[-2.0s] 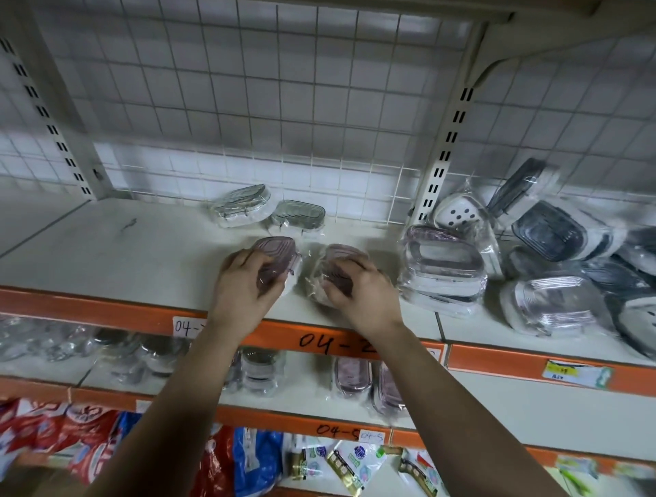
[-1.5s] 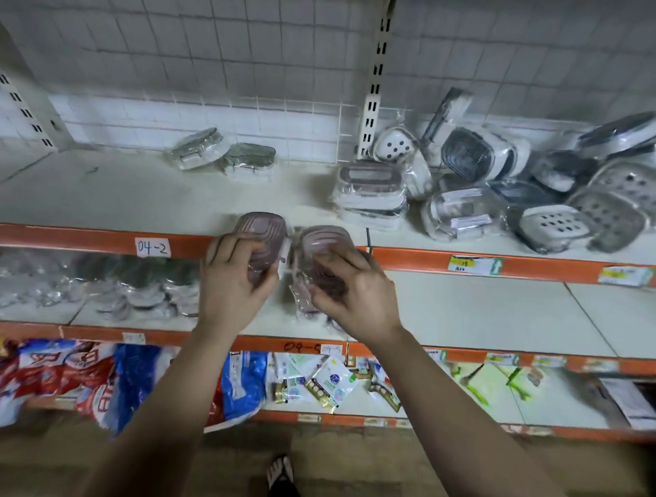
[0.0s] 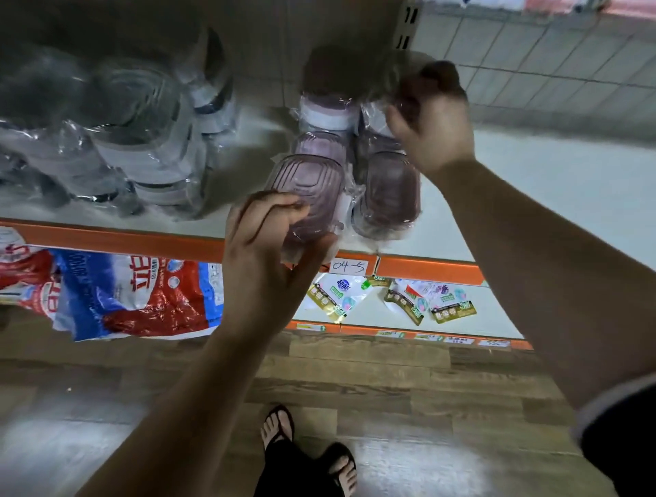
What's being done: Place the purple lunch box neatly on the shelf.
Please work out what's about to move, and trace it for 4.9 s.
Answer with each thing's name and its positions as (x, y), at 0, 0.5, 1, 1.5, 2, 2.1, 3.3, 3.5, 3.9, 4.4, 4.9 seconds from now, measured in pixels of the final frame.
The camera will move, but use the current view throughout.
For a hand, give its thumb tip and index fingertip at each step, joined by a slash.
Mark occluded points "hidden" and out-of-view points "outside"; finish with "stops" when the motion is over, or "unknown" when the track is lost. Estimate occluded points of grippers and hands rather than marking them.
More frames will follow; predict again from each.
purple lunch box: (305, 197) (318, 148) stops
purple lunch box: (408, 90) (397, 109) stops
left hand: (328, 227)/(300, 212) (340, 173)/(316, 161) (343, 208)/(335, 187) (308, 267)/(289, 264) unknown
right hand: (390, 106)/(401, 97) (411, 162)/(416, 144) (435, 232)/(438, 213) (574, 316)/(547, 261) unknown

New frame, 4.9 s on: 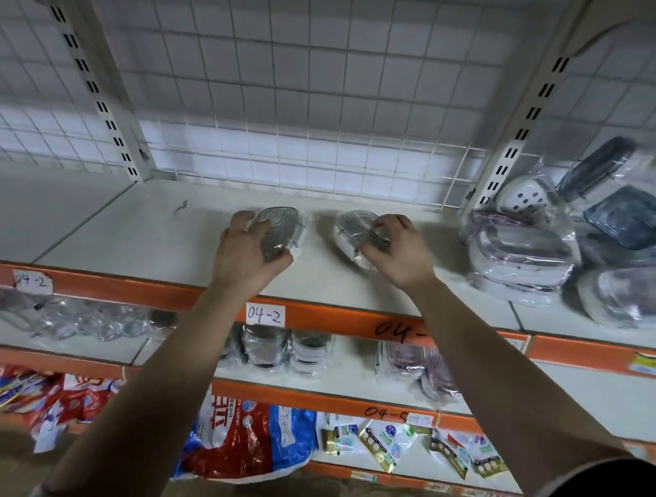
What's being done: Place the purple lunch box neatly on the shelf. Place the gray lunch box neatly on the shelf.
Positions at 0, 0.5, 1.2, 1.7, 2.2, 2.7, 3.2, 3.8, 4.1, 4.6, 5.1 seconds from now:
gray-green ridged lunch box: (277, 232) (365, 371) (406, 450) (370, 382) (365, 382) (365, 382) (365, 382) (365, 382) (365, 382) hidden hidden
gray-green ridged lunch box: (361, 238) (440, 330) (451, 438) (420, 443) (389, 439) (358, 363) (355, 345) stops
left hand: (288, 254)/(270, 226) (353, 365)/(317, 313) (380, 441)/(361, 413) (365, 387)/(352, 370) (356, 393)/(353, 372) (308, 417)/(310, 400) (306, 422)/(310, 398) (340, 426)/(335, 416) (392, 437)/(386, 424) (540, 399)/(531, 382) outside/(627, 347)
right hand: (362, 245)/(371, 228) (437, 352)/(451, 326) (454, 462)/(461, 441) (421, 462)/(428, 444) (390, 456)/(397, 440) (352, 370)/(364, 362) (346, 351)/(354, 344) (393, 411)/(393, 398) (452, 422)/(450, 411) (624, 395)/(609, 383) outside

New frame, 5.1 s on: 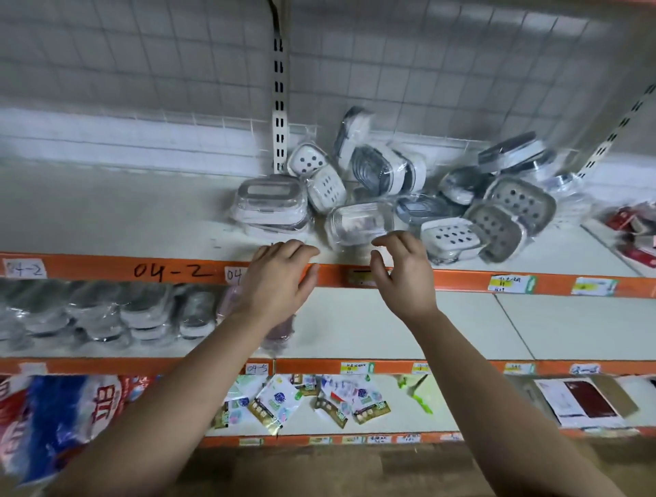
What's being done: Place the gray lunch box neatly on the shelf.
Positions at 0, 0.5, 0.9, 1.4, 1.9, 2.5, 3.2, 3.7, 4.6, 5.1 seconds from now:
clear gray lunch box: (271, 200) (276, 197) (273, 198) (273, 204) (267, 212) (312, 269) (354, 355) (334, 334) (338, 300) (338, 300)
clear gray lunch box: (359, 224) (359, 224) (356, 227) (353, 227) (351, 226) (398, 264) (404, 357) (378, 341) (371, 326) (364, 298)
left hand: (313, 265)/(310, 258) (271, 207)/(273, 185) (262, 212)/(270, 189) (270, 220)/(264, 192) (273, 231)/(259, 209) (323, 297)/(301, 266) (362, 371)/(341, 351) (341, 350)/(329, 337) (333, 329)/(327, 323) (335, 329)/(330, 331)
right hand: (380, 254)/(377, 246) (368, 234)/(365, 225) (363, 226)/(361, 225) (361, 231)/(355, 221) (355, 245)/(353, 210) (402, 279)/(411, 254) (403, 362)/(404, 352) (374, 348)/(381, 340) (365, 339)/(373, 323) (359, 301)/(366, 289)

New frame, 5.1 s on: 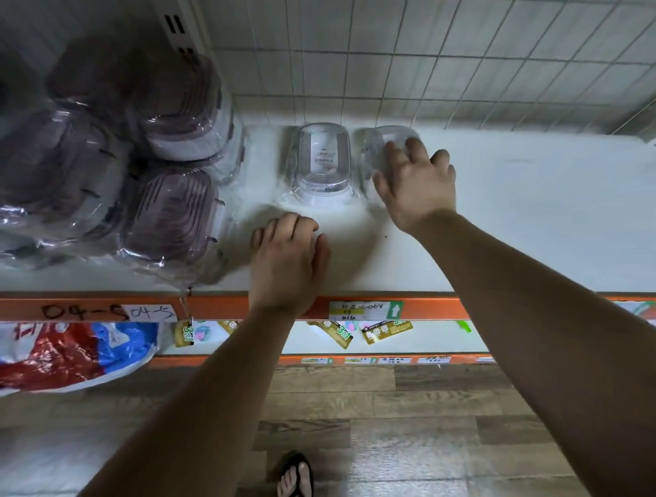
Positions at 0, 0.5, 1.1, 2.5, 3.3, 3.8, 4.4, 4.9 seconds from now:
clear gray lunch box: (390, 159) (412, 148) stops
clear gray lunch box: outside outside outside outside hidden hidden hidden (554, 347)
left hand: (318, 233)/(310, 236) (323, 259)/(318, 249) unknown
right hand: (377, 171)/(395, 142) (402, 226)/(408, 202) unknown

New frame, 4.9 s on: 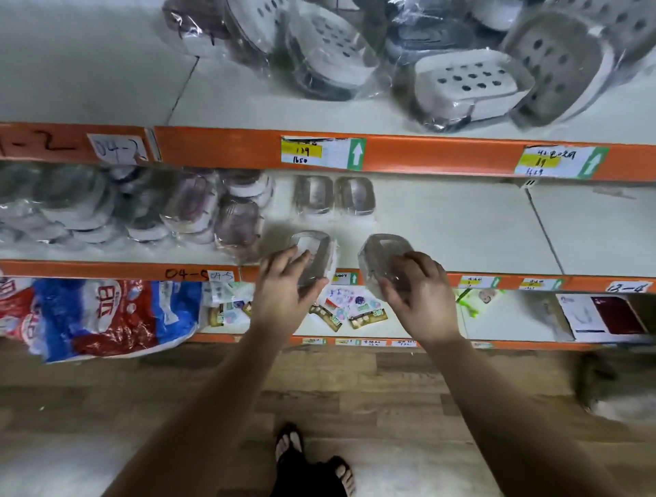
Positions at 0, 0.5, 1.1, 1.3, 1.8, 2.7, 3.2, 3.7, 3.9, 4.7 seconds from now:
clear gray lunch box: (311, 258) (311, 235) (312, 233) (312, 233) (305, 235) stops
clear gray lunch box: (386, 264) (361, 256) (352, 225) (353, 225) (348, 227) stops
purple lunch box: (197, 23) (197, 23) (197, 23) (197, 23) (197, 23) (197, 23) (197, 23) (182, 23) (131, 23) (128, 15)
gray lunch box with perforated base: (256, 20) (256, 20) (256, 20) (256, 20) (256, 20) (256, 20) (256, 20) (256, 20) (256, 20) (235, 26)
left hand: (322, 279)/(306, 256) (325, 250)/(313, 235) (314, 243)/(314, 236) (315, 245)/(314, 232) (313, 270)/(314, 260) (204, 111)/(214, 112) (176, 20)/(184, 11) (176, 46)/(168, 23) (144, 32)/(119, 32) (130, 21)/(120, 28)
right hand: (385, 280)/(395, 266) (362, 268)/(370, 258) (350, 234)/(356, 228) (350, 238)/(356, 233) (365, 266)/(362, 257) (349, 94)/(342, 81) outside outside outside (212, 57)/(219, 17)

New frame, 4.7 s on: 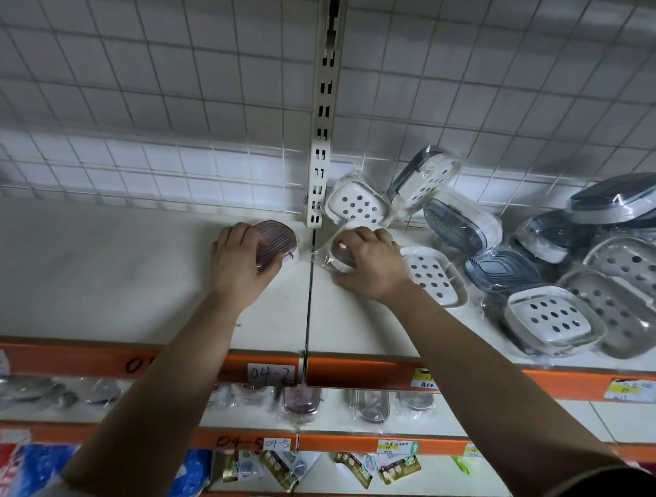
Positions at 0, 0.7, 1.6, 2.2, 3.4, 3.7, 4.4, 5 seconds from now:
purple lunch box: (273, 244) (269, 247) (261, 266) (278, 372) (314, 383) (315, 389) stops
gray lunch box with perforated base: (348, 248) (360, 242) (333, 266) (408, 381) (398, 435) (394, 409) (370, 350) (382, 357)
left hand: (281, 255)/(261, 250) (276, 264)/(259, 255) (270, 289)/(257, 265) (304, 402)/(270, 364) (328, 399)/(309, 377) (354, 432)/(353, 413) (354, 453)/(346, 433) (369, 472)/(361, 446)
right hand: (334, 274)/(338, 243) (349, 245)/(356, 225) (326, 284)/(342, 269) (405, 417)/(410, 372) (396, 448)/(404, 429) (392, 421)/(399, 405) (368, 349)/(371, 341) (394, 407)/(396, 391)

